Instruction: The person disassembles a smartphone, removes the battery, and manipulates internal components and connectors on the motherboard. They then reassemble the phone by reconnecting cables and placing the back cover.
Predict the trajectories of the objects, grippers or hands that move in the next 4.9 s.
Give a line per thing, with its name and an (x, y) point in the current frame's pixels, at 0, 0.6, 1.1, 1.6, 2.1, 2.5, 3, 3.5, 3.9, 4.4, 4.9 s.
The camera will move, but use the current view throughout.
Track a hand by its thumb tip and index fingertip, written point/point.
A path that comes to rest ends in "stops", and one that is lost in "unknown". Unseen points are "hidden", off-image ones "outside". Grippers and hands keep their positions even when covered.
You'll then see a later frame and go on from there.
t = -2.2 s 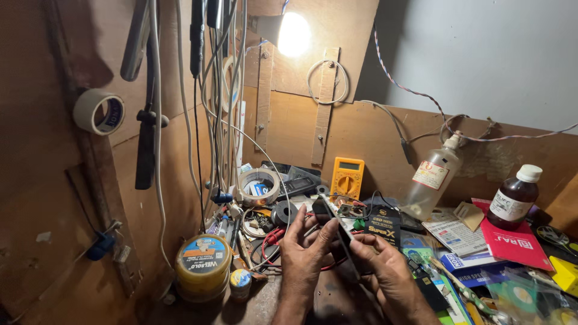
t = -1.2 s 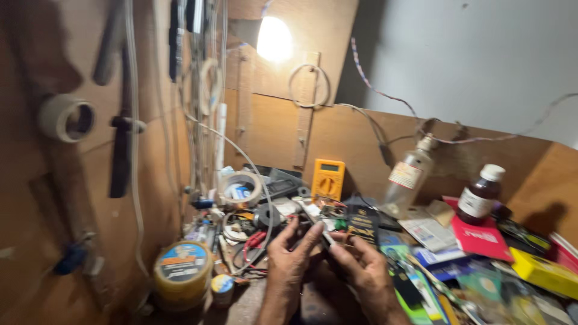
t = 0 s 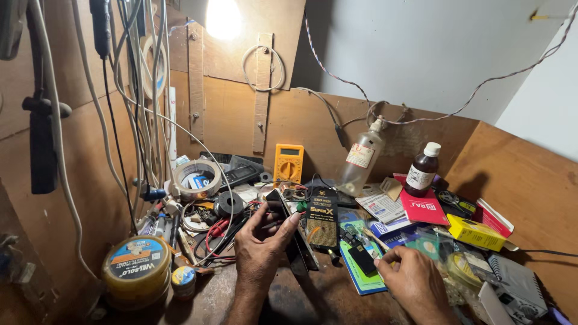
smartphone body with silver frame: (294, 230) (295, 231) (296, 234) (298, 233) (296, 231) (297, 231) (299, 232) (298, 230) (298, 220) (309, 226) (311, 229)
phone display panel with gray backing: (289, 233) (290, 234) (291, 236) (292, 234) (291, 232) (292, 231) (294, 233) (295, 230) (296, 221) (307, 228) (309, 230)
black and gold Super X card: (322, 218) (322, 218) (322, 209) (322, 210) (317, 168) (293, 172) (281, 164) (286, 155) (302, 171) (330, 181) (333, 183)
left hand: (297, 219)/(286, 208) (295, 218)/(284, 210) (296, 221)/(278, 209) (307, 223)/(265, 194) (309, 222)/(265, 191) (307, 224)/(265, 191) (315, 229)/(270, 188) (317, 233)/(266, 184) (304, 236)/(273, 187) (315, 244)/(293, 202) (317, 248)/(295, 203)
right hand: (378, 261)/(389, 263) (387, 252)/(394, 252) (314, 230)/(347, 212) (340, 217)/(341, 221) (322, 201)/(321, 198) (307, 204)/(305, 205) (304, 193)/(305, 192) (309, 185)/(309, 187) (318, 196)/(321, 201) (331, 207)/(334, 210) (331, 213)/(332, 210)

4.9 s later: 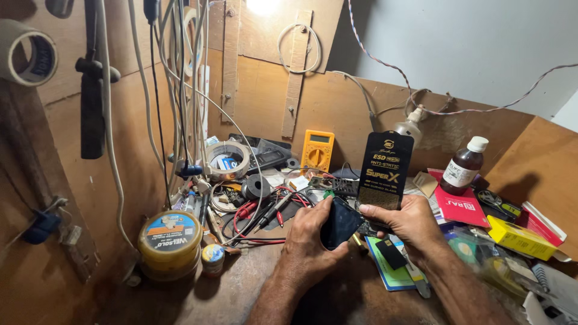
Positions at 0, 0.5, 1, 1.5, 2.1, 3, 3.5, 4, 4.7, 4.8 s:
smartphone body with silver frame: (341, 224) (341, 227) (340, 231) (340, 236) (341, 236) (348, 239) (340, 228) (317, 214) stops
phone display panel with gray backing: (340, 225) (339, 228) (338, 232) (338, 237) (339, 237) (347, 240) (338, 229) (313, 214) stops
black and gold Super X card: (384, 176) (380, 178) (383, 193) (382, 192) (380, 192) (372, 187) (392, 196) (378, 220) stops
left hand: (346, 243)/(327, 195) (344, 249)/(324, 190) (340, 256)/(320, 194) (338, 260)/(322, 196) (340, 261)/(324, 196) (346, 265)/(326, 196) (342, 248)/(316, 184) (333, 216)/(293, 175) (313, 203)/(298, 181) (313, 203)/(306, 180)
right hand: (363, 209)/(364, 206) (361, 213)/(362, 210) (360, 222)/(360, 222) (357, 225)/(360, 221) (358, 224)/(359, 219) (356, 218)/(355, 215) (375, 215)/(376, 215) (390, 210)/(418, 193) (323, 242)/(321, 221) (324, 241)/(323, 222)

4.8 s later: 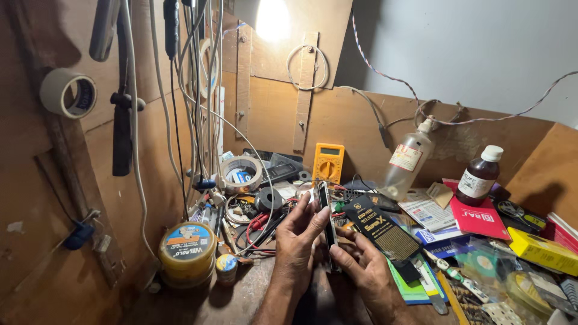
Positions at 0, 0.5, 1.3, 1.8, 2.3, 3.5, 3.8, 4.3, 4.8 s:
smartphone body with silver frame: (328, 225) (332, 227) (335, 223) (333, 223) (331, 227) (381, 211) (378, 212) (370, 217) (367, 222)
phone display panel with gray backing: (324, 226) (328, 227) (323, 225) (317, 223) (307, 221) (309, 220) (316, 222) (320, 223) (323, 225)
left hand: (324, 213)/(318, 191) (320, 213)/(317, 192) (321, 216)/(327, 201) (320, 224)/(313, 200) (315, 224)/(313, 200) (309, 222)/(306, 200) (313, 223)/(311, 201) (315, 221)/(318, 205) (315, 222)/(319, 205)
right hand: (337, 250)/(335, 232) (341, 249)/(335, 232) (342, 246)/(346, 227) (335, 253)/(353, 231) (325, 261)/(354, 225) (370, 244)/(411, 221) (369, 238)/(400, 223) (358, 238)/(396, 230) (354, 240)/(394, 231)

